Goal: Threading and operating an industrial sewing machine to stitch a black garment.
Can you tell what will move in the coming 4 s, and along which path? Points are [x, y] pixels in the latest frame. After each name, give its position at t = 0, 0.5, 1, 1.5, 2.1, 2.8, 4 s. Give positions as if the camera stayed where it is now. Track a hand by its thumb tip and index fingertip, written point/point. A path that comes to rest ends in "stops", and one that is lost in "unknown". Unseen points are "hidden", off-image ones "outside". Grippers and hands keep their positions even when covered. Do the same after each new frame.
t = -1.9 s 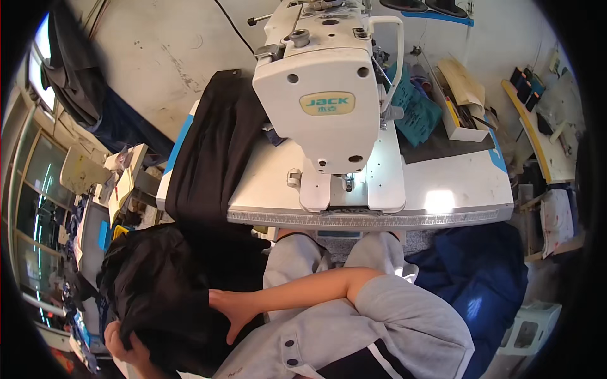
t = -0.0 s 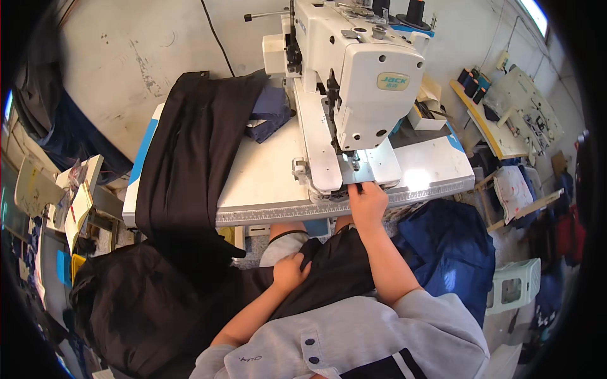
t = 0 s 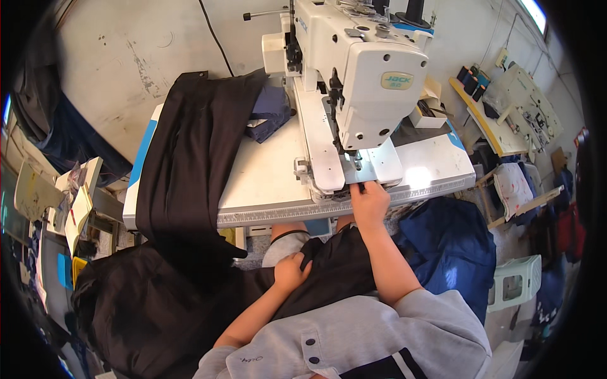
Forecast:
small metal bobbin case: [361, 188] [366, 187] [366, 187] [359, 185] [358, 223] [360, 229] hidden
left hand: [311, 262]/[302, 260] [307, 262]/[298, 259] [308, 261]/[300, 258] [340, 229]/[335, 218] [356, 235]/[352, 212] [353, 239]/[355, 224] [319, 246]/[321, 240]
right hand: [352, 183]/[359, 180] [357, 181]/[364, 176] [357, 181]/[364, 178] [354, 176]/[361, 173] [363, 223]/[365, 220] [360, 233]/[357, 217] [373, 174]/[370, 183]

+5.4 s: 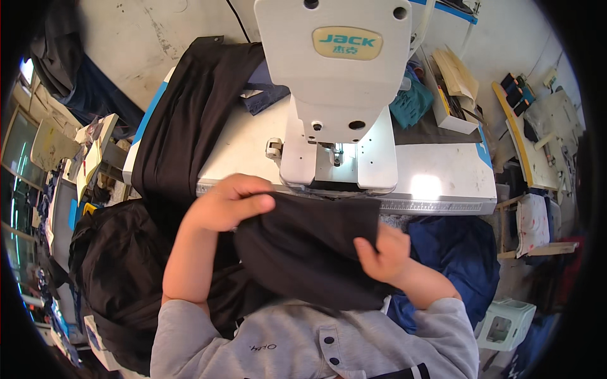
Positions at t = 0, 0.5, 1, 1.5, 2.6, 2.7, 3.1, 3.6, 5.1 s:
black garment: [305, 248] [291, 217] [290, 206] [288, 208] [288, 211] [288, 212] [287, 210] [287, 208] [301, 218]
left hand: [270, 203]/[272, 205] [286, 156]/[278, 151] [284, 137]/[291, 119] [282, 149]/[282, 116] [275, 143]/[278, 118] [275, 143]/[278, 118] [280, 145]/[283, 119] [281, 144]/[286, 126] [259, 44]/outside
right hand: [350, 242]/[358, 228] [344, 193]/[347, 180] [338, 183]/[360, 159] [335, 184]/[354, 152] [335, 181]/[352, 156] [334, 181]/[352, 157] [336, 181]/[349, 156] [335, 180]/[352, 152] [337, 195]/[350, 158]

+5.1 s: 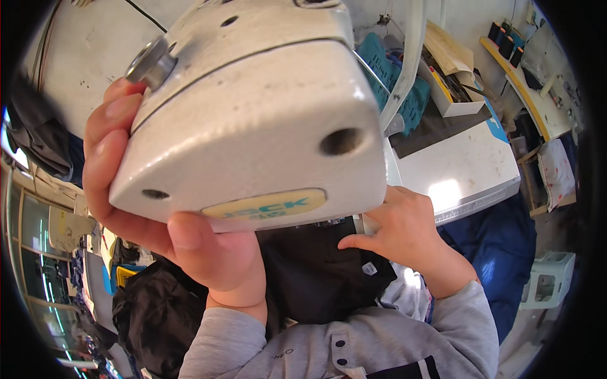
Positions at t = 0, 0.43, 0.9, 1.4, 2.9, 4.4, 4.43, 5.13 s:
black garment: [318, 273] [313, 275] [321, 272] [304, 264] [357, 307] stops
black sewing thread: hidden hidden hidden hidden [336, 60] [382, 268] [384, 267] [359, 196]
left hand: [163, 225]/[98, 115] [126, 226]/[78, 153] [184, 226]/[88, 191] [143, 198]/[107, 117] [309, 305]/[321, 299] [371, 252]/[389, 238] [372, 252]/[389, 238] [369, 230]/[384, 220]
right hand: [349, 245]/[355, 201] [346, 239]/[352, 194] [379, 284]/[391, 263] [347, 279]/[362, 261] [375, 76]/[399, 51] [389, 280]/[393, 268] [390, 272]/[392, 260] [362, 189]/[359, 191]

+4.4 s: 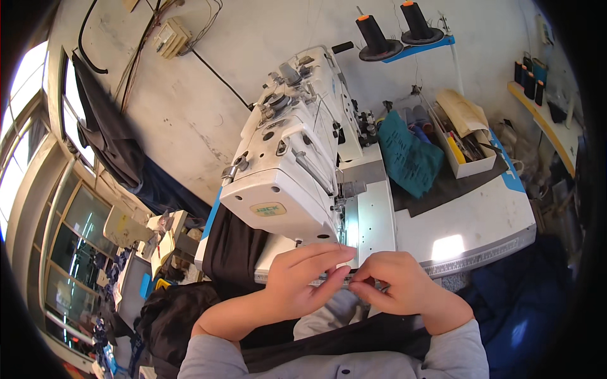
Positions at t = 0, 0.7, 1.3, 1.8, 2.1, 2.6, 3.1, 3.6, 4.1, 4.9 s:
metal tweezers: [488, 147] [488, 147] [488, 147] [488, 147] [488, 147] [488, 147] [490, 137] [491, 128] [383, 299] [363, 307]
black sewing thread: [349, 278] [344, 233] [346, 240] [342, 254] [341, 262] [333, 275] [337, 274] [340, 281] [343, 290] [343, 304]
left hand: [341, 264]/[347, 254] [353, 259]/[360, 251] [354, 270]/[358, 263] [345, 280]/[351, 274] [338, 282]/[341, 274] [332, 291]/[333, 295] [332, 292]/[331, 293] [333, 293]/[332, 296] [334, 291]/[334, 297] [336, 307]/[334, 310]
right hand: [357, 286]/[360, 277] [343, 227]/[343, 229] [346, 234]/[348, 240] [345, 252]/[347, 253] [343, 251]/[346, 252] [439, 205]/[441, 205] [476, 143]/[477, 142] [496, 142]/[498, 140] [394, 302]/[389, 302] [371, 310]/[367, 311]

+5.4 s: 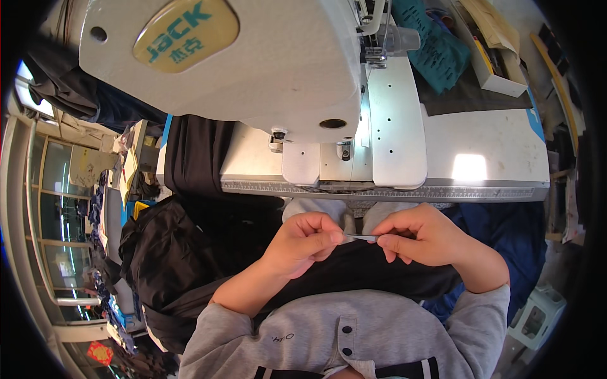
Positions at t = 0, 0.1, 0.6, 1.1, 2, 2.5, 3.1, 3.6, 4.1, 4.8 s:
metal tweezers: [370, 238] [370, 237] [370, 233] [371, 230] [387, 146] [389, 139] [385, 140] [387, 143] [391, 137] [381, 152]
black sewing thread: [344, 235] [344, 234] [345, 230] [345, 228] [342, 132] [352, 126] [350, 129] [354, 136] [361, 133] [348, 148]
left hand: [337, 234]/[333, 242] [336, 234]/[333, 240] [338, 231]/[333, 237] [338, 228]/[334, 234] [309, 160]/[307, 156] [311, 159]/[307, 155] [313, 160]/[309, 156] [312, 161]/[306, 157] [312, 161]/[307, 157] [335, 166]/[332, 156]

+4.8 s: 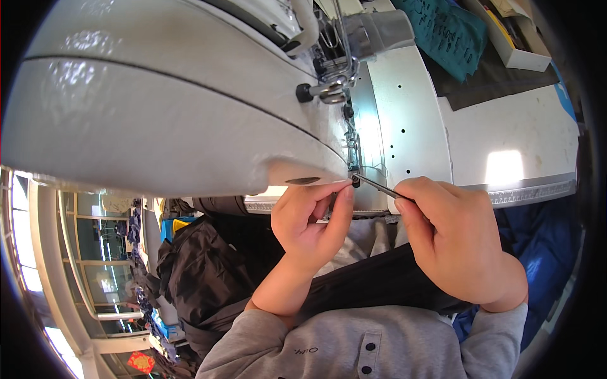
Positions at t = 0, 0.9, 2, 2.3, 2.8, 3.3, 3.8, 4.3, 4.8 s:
metal tweezers: [384, 189] [384, 186] [371, 169] [377, 181] [377, 193] [383, 173] [377, 169] [373, 172] [373, 173]
black sewing thread: [358, 171] [364, 163] [359, 152] [357, 159] [357, 171] [364, 156] [361, 154] stops
left hand: [348, 189]/[342, 180] [347, 197]/[330, 186] [336, 194]/[322, 184] [339, 189]/[319, 193] [339, 186]/[331, 183] [340, 189]/[325, 188] stops
right hand: [405, 205]/[411, 200] [409, 200]/[411, 198] [399, 187]/[398, 184] [405, 199]/[404, 195] [393, 210]/[403, 204] [405, 194]/[407, 189] [405, 187]/[404, 182] [399, 188]/[398, 185] [400, 190]/[400, 186]

